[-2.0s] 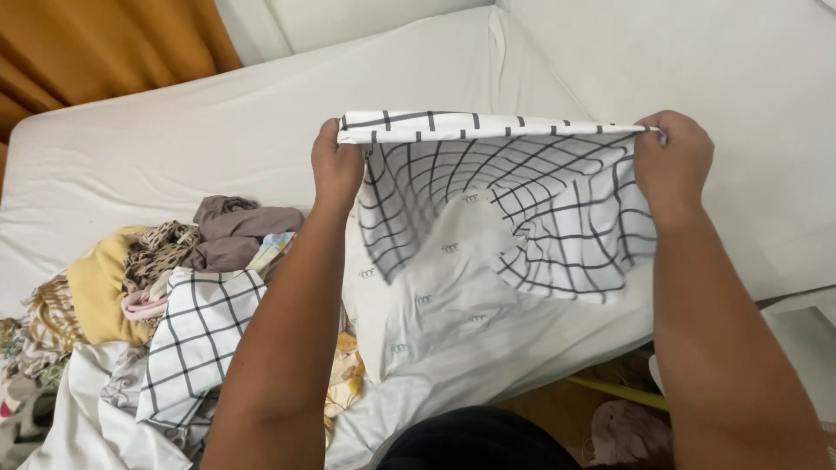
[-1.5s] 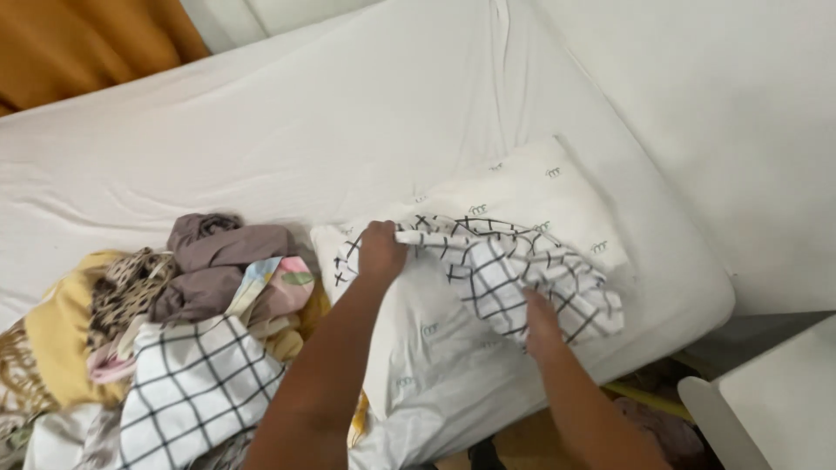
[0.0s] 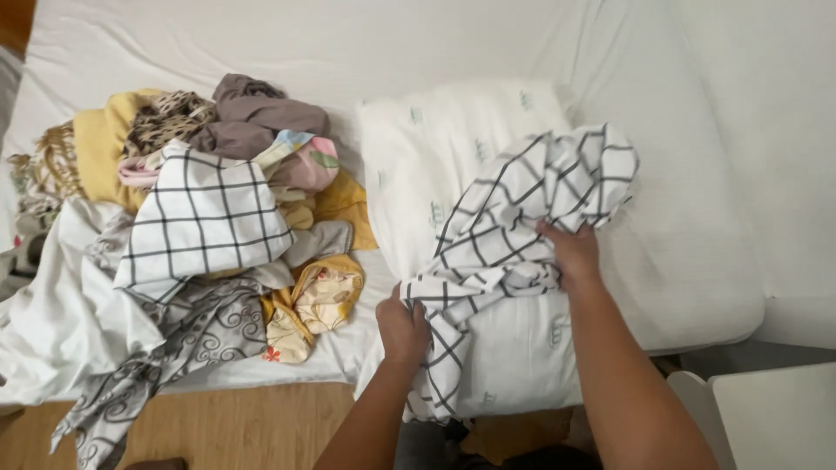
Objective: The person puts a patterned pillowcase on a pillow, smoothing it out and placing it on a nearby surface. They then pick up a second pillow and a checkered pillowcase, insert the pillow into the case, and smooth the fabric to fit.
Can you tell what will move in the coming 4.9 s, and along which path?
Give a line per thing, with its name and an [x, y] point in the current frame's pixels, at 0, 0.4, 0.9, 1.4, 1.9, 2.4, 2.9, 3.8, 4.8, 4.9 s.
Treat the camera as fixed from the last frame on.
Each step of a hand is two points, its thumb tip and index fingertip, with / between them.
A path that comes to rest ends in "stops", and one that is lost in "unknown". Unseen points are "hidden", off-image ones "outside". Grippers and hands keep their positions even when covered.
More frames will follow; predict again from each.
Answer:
white pillowcase with black grid: [512, 235] [494, 264] [452, 223] [512, 177] [544, 135] [608, 54] [524, 166] [513, 183] [523, 143] [525, 144]
white pillow with small logos: [470, 248] [468, 280] [482, 268] stops
left hand: [419, 301]/[412, 283] [396, 298]/[393, 291] [416, 156]/[410, 141] [472, 90]/[480, 97] [492, 174]/[484, 170] [592, 133]/[553, 77] [446, 197]/[425, 194] [433, 237]/[441, 207] [491, 197]/[482, 184] [482, 164]/[480, 170]
right hand: [540, 226]/[559, 217] [508, 296]/[534, 265] [545, 186]/[548, 170] [488, 156]/[507, 143] [621, 43]/[616, 25] outside [563, 85]/[609, 43] [488, 281]/[496, 280] [533, 194]/[536, 187] [540, 193]/[546, 179]

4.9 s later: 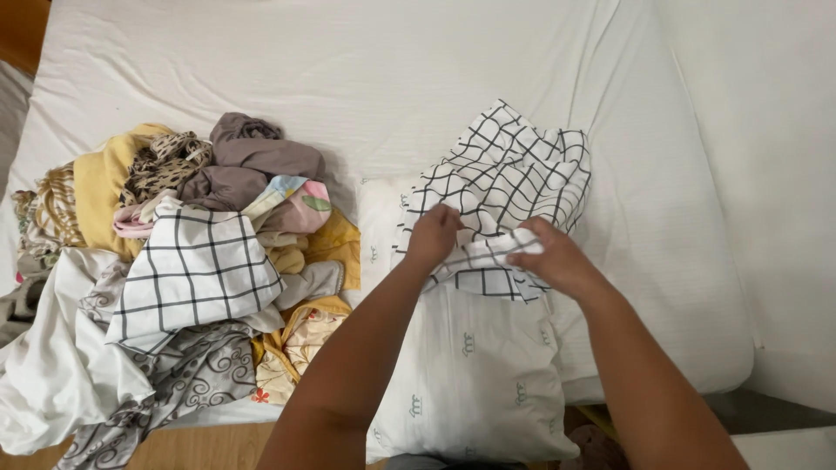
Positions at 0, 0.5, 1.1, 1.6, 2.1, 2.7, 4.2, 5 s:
white pillowcase with black grid: [499, 200] [490, 184] [475, 57] [423, 108] [422, 145] outside [458, 113] [441, 152]
white pillow with small logos: [460, 322] [460, 322] [460, 322] [460, 322] [439, 313] [499, 159] [452, 331] [452, 331]
left hand: [459, 215]/[458, 219] [441, 197]/[437, 184] [332, 35]/[349, 25] [358, 215]/[351, 194] [365, 256]/[365, 259] [335, 62]/[345, 39] [329, 134]/[351, 127] [470, 241]/[440, 209]
right hand: [509, 252]/[518, 236] [499, 224]/[505, 197] outside [515, 193]/[529, 176] [513, 223]/[516, 229] [662, 76]/[633, 59] [596, 83]/[573, 71] [532, 226]/[520, 226]

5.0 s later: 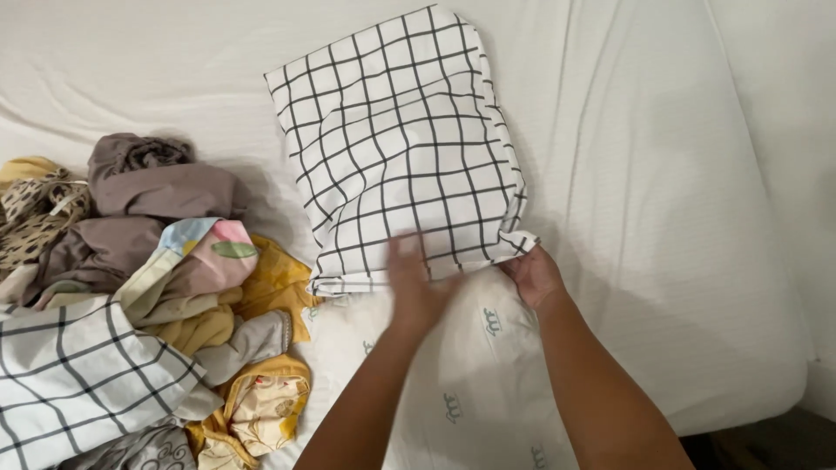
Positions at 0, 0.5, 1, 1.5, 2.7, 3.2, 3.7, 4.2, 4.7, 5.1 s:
white pillowcase with black grid: [398, 159] [411, 145] [393, 156] [381, 173] [366, 177] [367, 180] [380, 215] [392, 210] [431, 236] [437, 249]
white pillow with small logos: [444, 385] [454, 373] [445, 383] [436, 398] [444, 396] [445, 387] [447, 391] [461, 389] [455, 372] [468, 383]
left hand: [449, 275]/[408, 238] [478, 219]/[480, 213] [484, 299]/[496, 285] [448, 306]/[452, 290] [319, 283]/[311, 276] [327, 276]/[328, 268] [353, 364]/[335, 334] [492, 275]/[487, 252] [588, 378]/[586, 370] [416, 333]/[407, 302]
right hand: [523, 236]/[508, 234] [500, 285]/[525, 287] [481, 273]/[482, 253] [470, 318]/[473, 294] [361, 317]/[380, 295] [379, 282]/[394, 267] [401, 299]/[409, 265] [502, 313]/[516, 316] [506, 343]/[510, 321] [515, 351]/[519, 325]

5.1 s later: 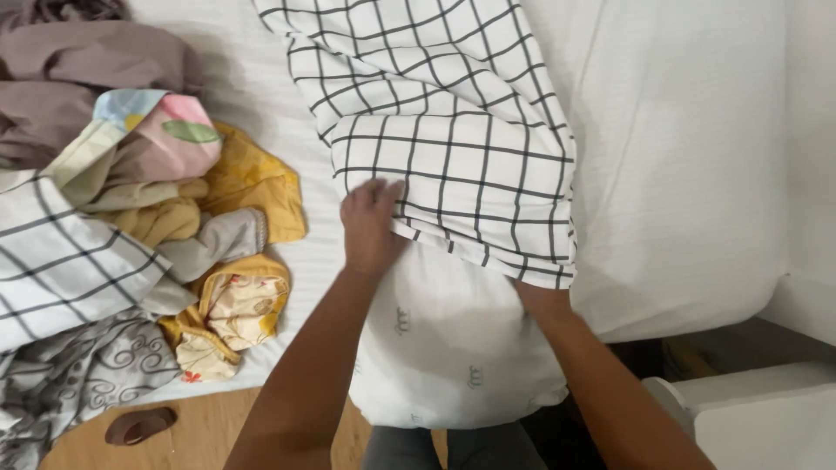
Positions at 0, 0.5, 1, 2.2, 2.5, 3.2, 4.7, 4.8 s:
white pillowcase with black grid: [444, 131] [428, 120] [414, 117] [425, 146] [422, 146] [418, 157] [432, 153] [438, 155]
white pillow with small logos: [457, 281] [451, 273] [442, 272] [445, 277] [445, 276] [446, 272] [453, 263] [457, 268]
left hand: [409, 222]/[403, 186] [380, 230]/[378, 206] [399, 266]/[394, 229] [375, 251]/[376, 234] [381, 260]/[372, 237] [337, 267]/[340, 252] [390, 222]/[341, 214] [406, 227]/[362, 217]
right hand: [513, 254]/[521, 228] [382, 260]/[388, 252] [439, 249]/[423, 237] [470, 247]/[455, 207] [476, 241]/[460, 217] [541, 253]/[533, 234] [529, 214]/[514, 218] [541, 218]/[523, 219]

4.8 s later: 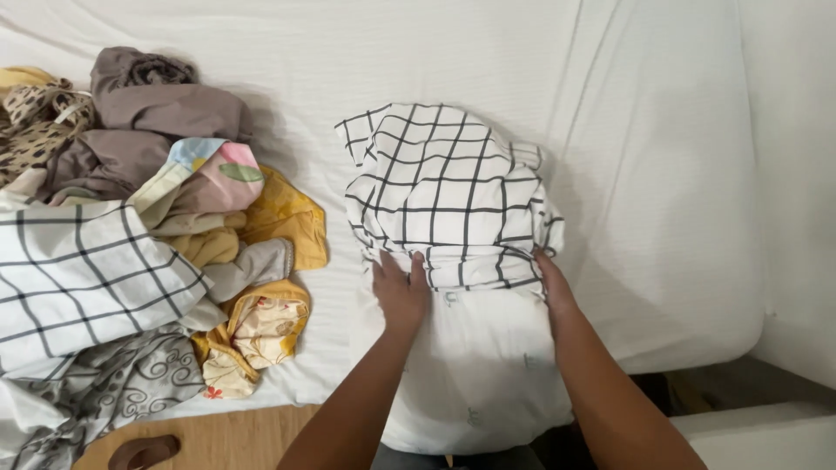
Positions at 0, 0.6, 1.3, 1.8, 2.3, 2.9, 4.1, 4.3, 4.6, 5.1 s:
white pillowcase with black grid: [447, 196] [600, 123] [423, 116] [413, 138] [411, 145] [416, 153] [386, 171] [389, 170] [389, 175] [404, 183]
white pillow with small logos: [464, 298] [509, 298] [417, 291] [395, 292] [401, 292] [402, 297] [388, 296] stops
left hand: [418, 258]/[378, 250] [377, 239]/[371, 244] [414, 192]/[418, 149] [476, 244]/[477, 233] [393, 237]/[396, 213] [363, 229]/[361, 212] [391, 282]/[367, 260] [444, 259]/[428, 220] [474, 219]/[470, 203] [496, 296]/[491, 289]
right hand: [539, 252]/[522, 254] [501, 218]/[531, 195] [466, 220]/[517, 203] [479, 236]/[470, 228] [492, 248]/[497, 246] [444, 256]/[435, 236] [421, 266]/[419, 244] [483, 253]/[498, 247] [447, 275]/[448, 264] [467, 270]/[464, 256]

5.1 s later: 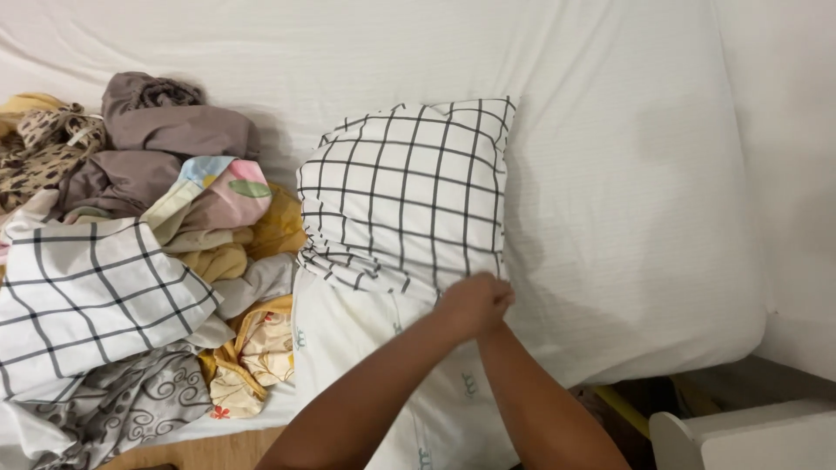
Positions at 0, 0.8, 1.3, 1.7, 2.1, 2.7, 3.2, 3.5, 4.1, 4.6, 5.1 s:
white pillowcase with black grid: [408, 196] [403, 203] [416, 205] [415, 205] [433, 226] [480, 252] [483, 272] [478, 280] [655, 295] [651, 333] [572, 284]
white pillow with small logos: [398, 307] [404, 311] [408, 311] [420, 306] [422, 322] [448, 362] [451, 375] [448, 385] [542, 433] [553, 454] [506, 397]
left hand: [503, 302]/[498, 296] [349, 268]/[349, 256] [365, 263]/[361, 250] [334, 188]/[303, 188] [423, 243]/[392, 225] [455, 274]/[428, 250] [452, 310]/[442, 299] [428, 277]/[422, 283] [433, 214]/[431, 228] [539, 325]/[495, 259] [421, 305]/[405, 270]
right hand: [474, 279]/[470, 265] [387, 283]/[384, 279] [391, 257]/[398, 257] [412, 310]/[419, 309] [473, 220]/[482, 214] [486, 308]/[495, 314] [512, 283]/[506, 239] [510, 291]/[510, 254] [835, 242]/outside [632, 307]/[653, 276] [830, 262]/outside

